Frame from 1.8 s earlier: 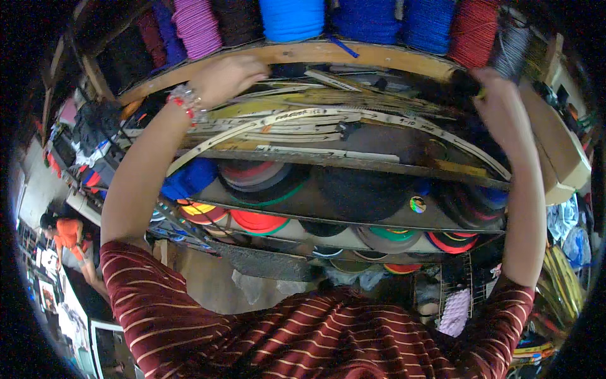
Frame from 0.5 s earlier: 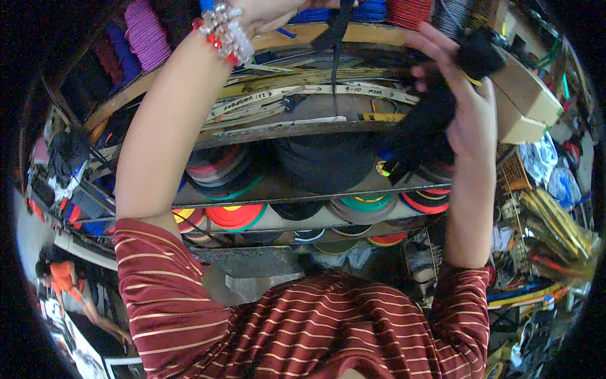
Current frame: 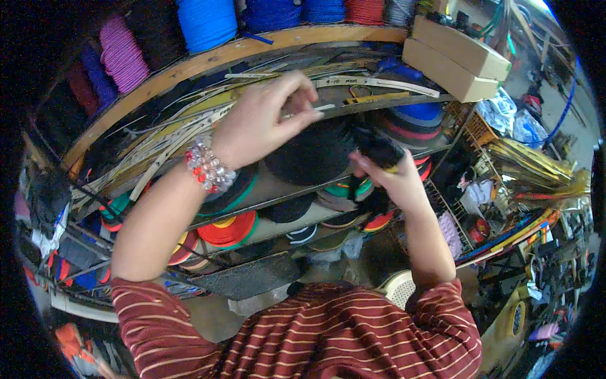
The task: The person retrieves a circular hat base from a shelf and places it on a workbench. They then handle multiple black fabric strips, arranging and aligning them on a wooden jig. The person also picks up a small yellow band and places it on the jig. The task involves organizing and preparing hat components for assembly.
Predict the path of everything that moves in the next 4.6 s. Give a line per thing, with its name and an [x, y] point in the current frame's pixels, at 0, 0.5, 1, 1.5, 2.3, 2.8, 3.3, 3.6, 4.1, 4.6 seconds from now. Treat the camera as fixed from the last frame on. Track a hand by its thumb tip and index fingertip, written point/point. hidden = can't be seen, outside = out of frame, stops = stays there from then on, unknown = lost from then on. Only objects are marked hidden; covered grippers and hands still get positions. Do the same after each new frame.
bundle of black fabric strips: [377, 154] [502, 135] [476, 119] [489, 113] [479, 118] [478, 118] [476, 149] [460, 245] [403, 362] outside
yellow rubber band: [391, 169] hidden hidden hidden hidden hidden hidden hidden [400, 366] outside
stack of two cardboard boxes: [456, 59] [456, 59] [483, 67] [498, 69] [480, 69] [471, 67] [463, 78] [472, 69] stops
short black strap piece: hidden hidden hidden hidden hidden hidden [481, 117] [494, 228] [417, 343] outside
left hand: [313, 111]/[305, 99] [379, 85]/[388, 49] [457, 89]/[494, 68] [470, 78]/[518, 53] [461, 75]/[512, 56] [452, 79]/[504, 58] [460, 78]/[500, 54] [510, 177]/[503, 170] [399, 349]/[403, 347] outside
right hand: [364, 156]/[361, 148] [495, 114]/[492, 115] [487, 90]/[482, 100] [506, 80]/[499, 82] [495, 87]/[489, 91] [487, 90]/[483, 96] [481, 128]/[480, 131] [480, 230]/[476, 228] [406, 350]/[411, 350] outside

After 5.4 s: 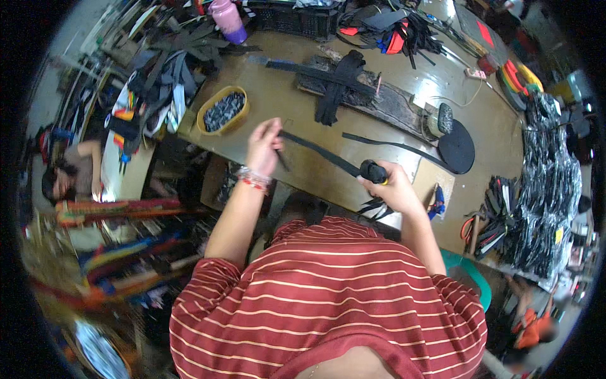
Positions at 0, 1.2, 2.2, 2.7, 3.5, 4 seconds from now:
bundle of black fabric strips: [373, 175] [381, 96] [382, 140] [287, 106] [297, 106] [284, 116]
yellow rubber band: [384, 182] hidden hidden [294, 109] [298, 102] [292, 103]
short black strap piece: [312, 149] [302, 46] [262, 136] [251, 170] hidden hidden
left hand: [282, 128]/[282, 124] [299, 53]/[294, 53] [374, 36]/[374, 31] [229, 169]/[237, 170] [300, 115]/[301, 111] [282, 129]/[275, 124]
right hand: [363, 185]/[363, 175] [359, 96]/[365, 76] [362, 137]/[367, 128] [271, 112]/[274, 110] [306, 96]/[313, 84] [304, 98]/[305, 95]

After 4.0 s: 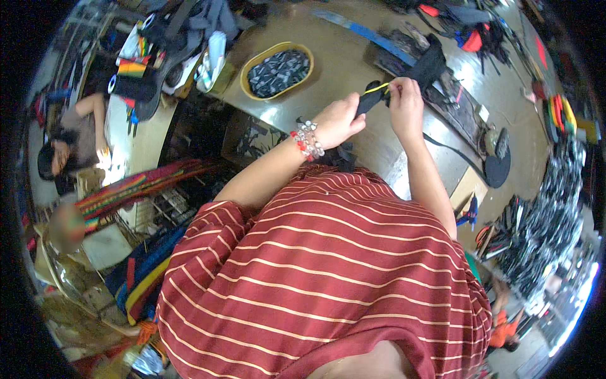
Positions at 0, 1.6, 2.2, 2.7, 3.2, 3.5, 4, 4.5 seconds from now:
bundle of black fabric strips: [366, 102] [357, 120] [415, 111] [419, 89] [424, 64] [424, 67] [427, 63] [433, 68]
left hand: [363, 118]/[353, 108] [358, 106]/[359, 104] [399, 108]/[399, 108] [410, 43]/[416, 46] [420, 22]/[439, 19] [415, 52]/[399, 42] [430, 35]/[429, 30] [465, 47]/[470, 37]
right hand: [392, 87]/[394, 84] [365, 103]/[366, 100] [412, 125]/[410, 125] [407, 138]/[404, 138] [386, 105]/[397, 105] [406, 92]/[404, 93] [497, 3]/[492, 7] [401, 81]/[397, 86]

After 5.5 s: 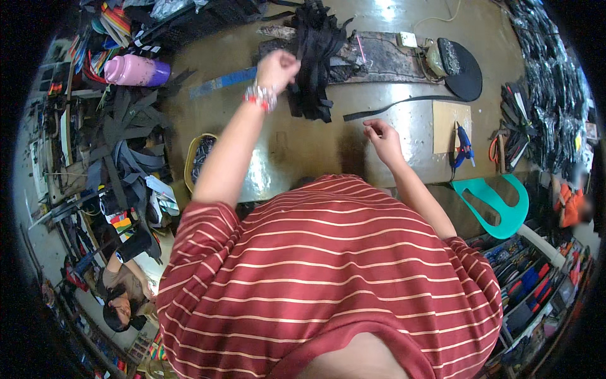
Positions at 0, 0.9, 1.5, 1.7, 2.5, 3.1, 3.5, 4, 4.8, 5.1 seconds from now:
roll of black webbing: [463, 72] [465, 76] [520, 16] [519, 10] outside stops
bunch of cut black webbing strips: hidden hidden hidden hidden hidden [258, 74] [278, 75] [281, 75] [281, 72] [253, 73]
left hand: [299, 68]/[292, 66] [351, 141]/[357, 143] [247, 209]/[242, 212] [297, 158]/[296, 160] [235, 83]/[232, 88] [297, 75]/[297, 75] [227, 84]/[226, 90] [227, 83]/[227, 87] [226, 82]/[226, 90] [291, 73]/[295, 71]
right hand: [370, 130]/[367, 125] [431, 106]/[431, 108] [491, 51]/[500, 51] [405, 83]/[395, 60] [391, 53]/[398, 53] [349, 79]/[351, 76] [393, 57]/[399, 55] [386, 63]/[391, 64] [400, 54]/[399, 55] [315, 80]/[319, 81]

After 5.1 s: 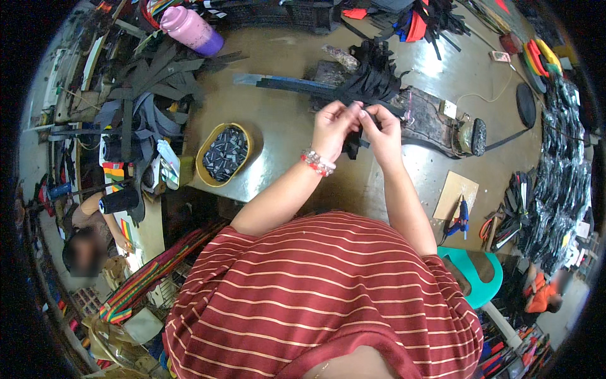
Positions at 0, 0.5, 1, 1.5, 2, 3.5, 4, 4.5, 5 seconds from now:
roll of black webbing: [526, 105] [526, 105] [526, 105] [526, 105] [526, 105] [526, 105] [526, 105] [505, 126] [501, 155]
bunch of cut black webbing strips: [308, 87] [330, 95] [333, 94] [330, 96] [325, 98] [323, 110] [369, 92] [357, 89] hidden
left hand: [343, 103]/[347, 102] [276, 79]/[270, 84] [286, 82]/[275, 84] [275, 81]/[271, 87] [269, 81]/[265, 83] [287, 86]/[287, 84] [388, 31]/[392, 27] [382, 148]/[384, 151] [300, 147]/[305, 146]
right hand: [362, 118]/[364, 120] [420, 105]/[424, 107] [425, 111]/[422, 114] [420, 110]/[424, 108] [422, 126]/[425, 130] [406, 116]/[419, 94] [341, 148]/[332, 151] [407, 164]/[413, 162] [371, 200]/[375, 199]

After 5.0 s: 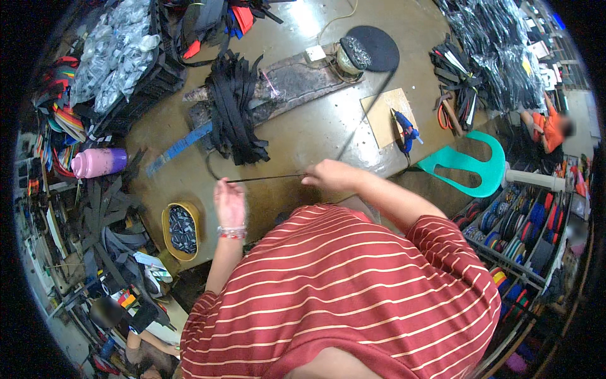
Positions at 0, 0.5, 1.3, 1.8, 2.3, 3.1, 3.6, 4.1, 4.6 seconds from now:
roll of black webbing: [373, 48] [388, 47] outside outside stops
left hand: [221, 186]/[224, 181] [194, 239]/[195, 236] [190, 120]/[186, 119] [178, 151]/[178, 159] [171, 149]/[175, 153] [179, 152]/[180, 155] stops
right hand: [308, 180]/[314, 175] [365, 62]/[372, 63] [275, 139]/[262, 120] [311, 71]/[318, 67] [315, 80]/[319, 80] [292, 77]/[298, 76] [289, 81]/[291, 85] [290, 80]/[295, 73] [304, 87]/[311, 86]

